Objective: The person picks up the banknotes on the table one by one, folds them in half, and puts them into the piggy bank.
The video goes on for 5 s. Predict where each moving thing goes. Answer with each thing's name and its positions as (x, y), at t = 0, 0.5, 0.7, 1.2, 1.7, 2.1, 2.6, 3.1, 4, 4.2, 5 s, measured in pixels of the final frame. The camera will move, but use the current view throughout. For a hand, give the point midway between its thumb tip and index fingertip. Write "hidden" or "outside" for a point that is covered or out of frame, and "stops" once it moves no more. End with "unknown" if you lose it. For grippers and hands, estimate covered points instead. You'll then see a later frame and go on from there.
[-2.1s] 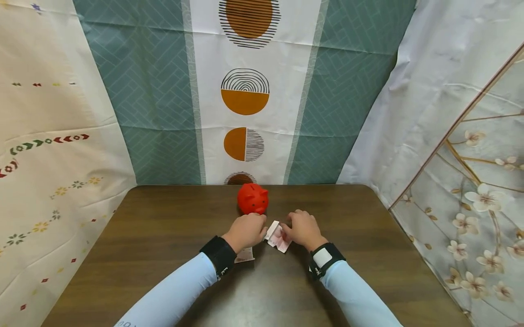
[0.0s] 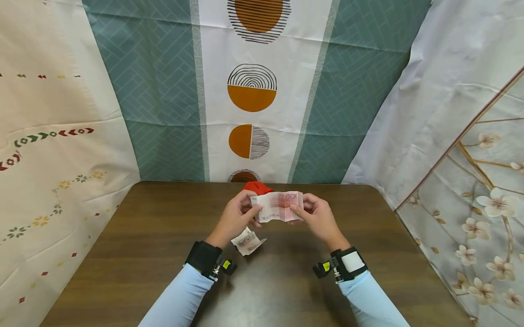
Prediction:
pink 100-yuan banknote: (277, 206) (268, 204) (268, 205) (267, 206) (268, 206) (269, 206) (256, 196) (261, 195) (269, 204) (268, 202) (265, 204)
left hand: (259, 205) (239, 205) (236, 206) (236, 206) (237, 205) (238, 206) (246, 207) (267, 217) (249, 203) (244, 201) (239, 198)
right hand: (288, 205) (290, 199) (291, 201) (291, 202) (291, 201) (291, 202) (286, 198) (259, 210) (286, 197) (287, 197) (286, 204)

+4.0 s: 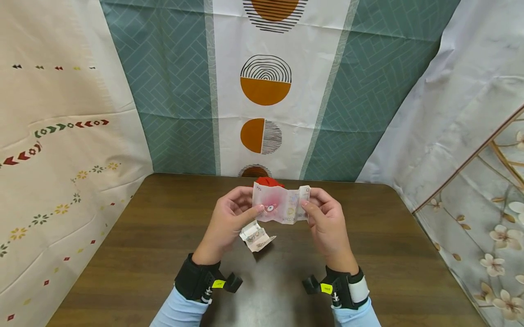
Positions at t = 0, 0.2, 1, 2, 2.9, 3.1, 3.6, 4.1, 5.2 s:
pink 100-yuan banknote: (281, 203) (279, 201) (276, 202) (272, 225) (276, 206) (277, 206) (277, 206) (275, 217) (278, 232)
left hand: (260, 202) (255, 199) (250, 196) (260, 204) (259, 199) (261, 203) (267, 211) (267, 211) (272, 219)
right hand: (299, 196) (300, 197) (298, 203) (284, 212) (292, 200) (292, 202) (281, 212) (282, 215) (276, 221)

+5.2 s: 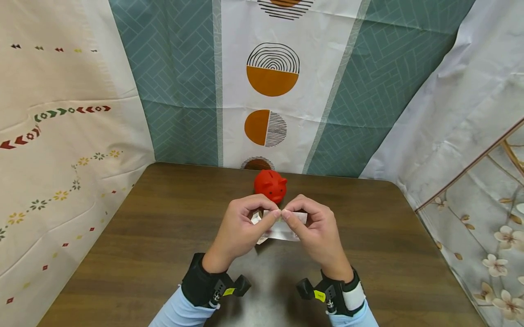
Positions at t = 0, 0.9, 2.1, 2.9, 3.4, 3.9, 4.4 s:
right hand: (281, 216) (289, 211) (291, 210) (286, 216) (282, 216) (279, 218) (285, 214)

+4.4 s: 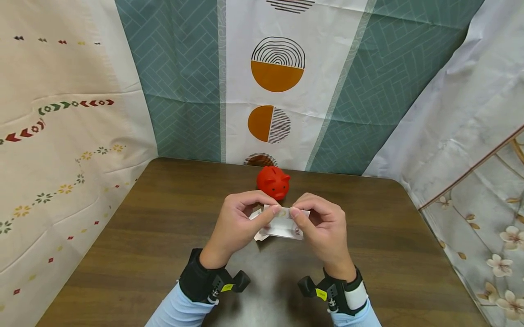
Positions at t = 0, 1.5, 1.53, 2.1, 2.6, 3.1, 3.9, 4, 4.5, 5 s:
pink 100-yuan banknote: (283, 223) (282, 206) (282, 206) (286, 196) (285, 207) (284, 218) (286, 219) (287, 219) (287, 217) (285, 215)
left hand: (275, 210) (278, 204) (279, 204) (279, 202) (271, 199) (278, 210) (278, 211) (278, 210) (274, 205) (271, 202)
right hand: (290, 211) (289, 201) (288, 199) (289, 202) (295, 204) (286, 209) (289, 210) (290, 210) (298, 206) (301, 205)

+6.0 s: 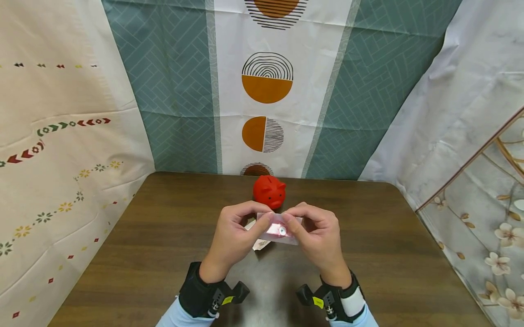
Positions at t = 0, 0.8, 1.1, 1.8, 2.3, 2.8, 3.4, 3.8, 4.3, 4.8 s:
pink 100-yuan banknote: (278, 229) (276, 229) (276, 207) (286, 215) (280, 232) (281, 236) (280, 239) (281, 237) (279, 234) (278, 233)
left hand: (270, 217) (273, 218) (272, 211) (267, 209) (271, 220) (275, 224) (274, 227) (271, 223) (267, 219) (267, 218)

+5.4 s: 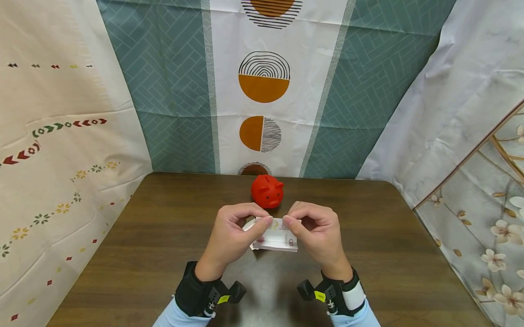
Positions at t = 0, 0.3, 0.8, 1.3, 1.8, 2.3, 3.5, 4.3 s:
pink 100-yuan banknote: (276, 234) (276, 236) (277, 238) (270, 226) (278, 212) (280, 219) (280, 228) (278, 231)
left hand: (268, 220) (271, 222) (273, 224) (262, 214) (256, 212) (256, 216) (271, 224) (273, 224)
right hand: (282, 221) (281, 221) (277, 224) (281, 222) (292, 209) (297, 215) (282, 222) (277, 225)

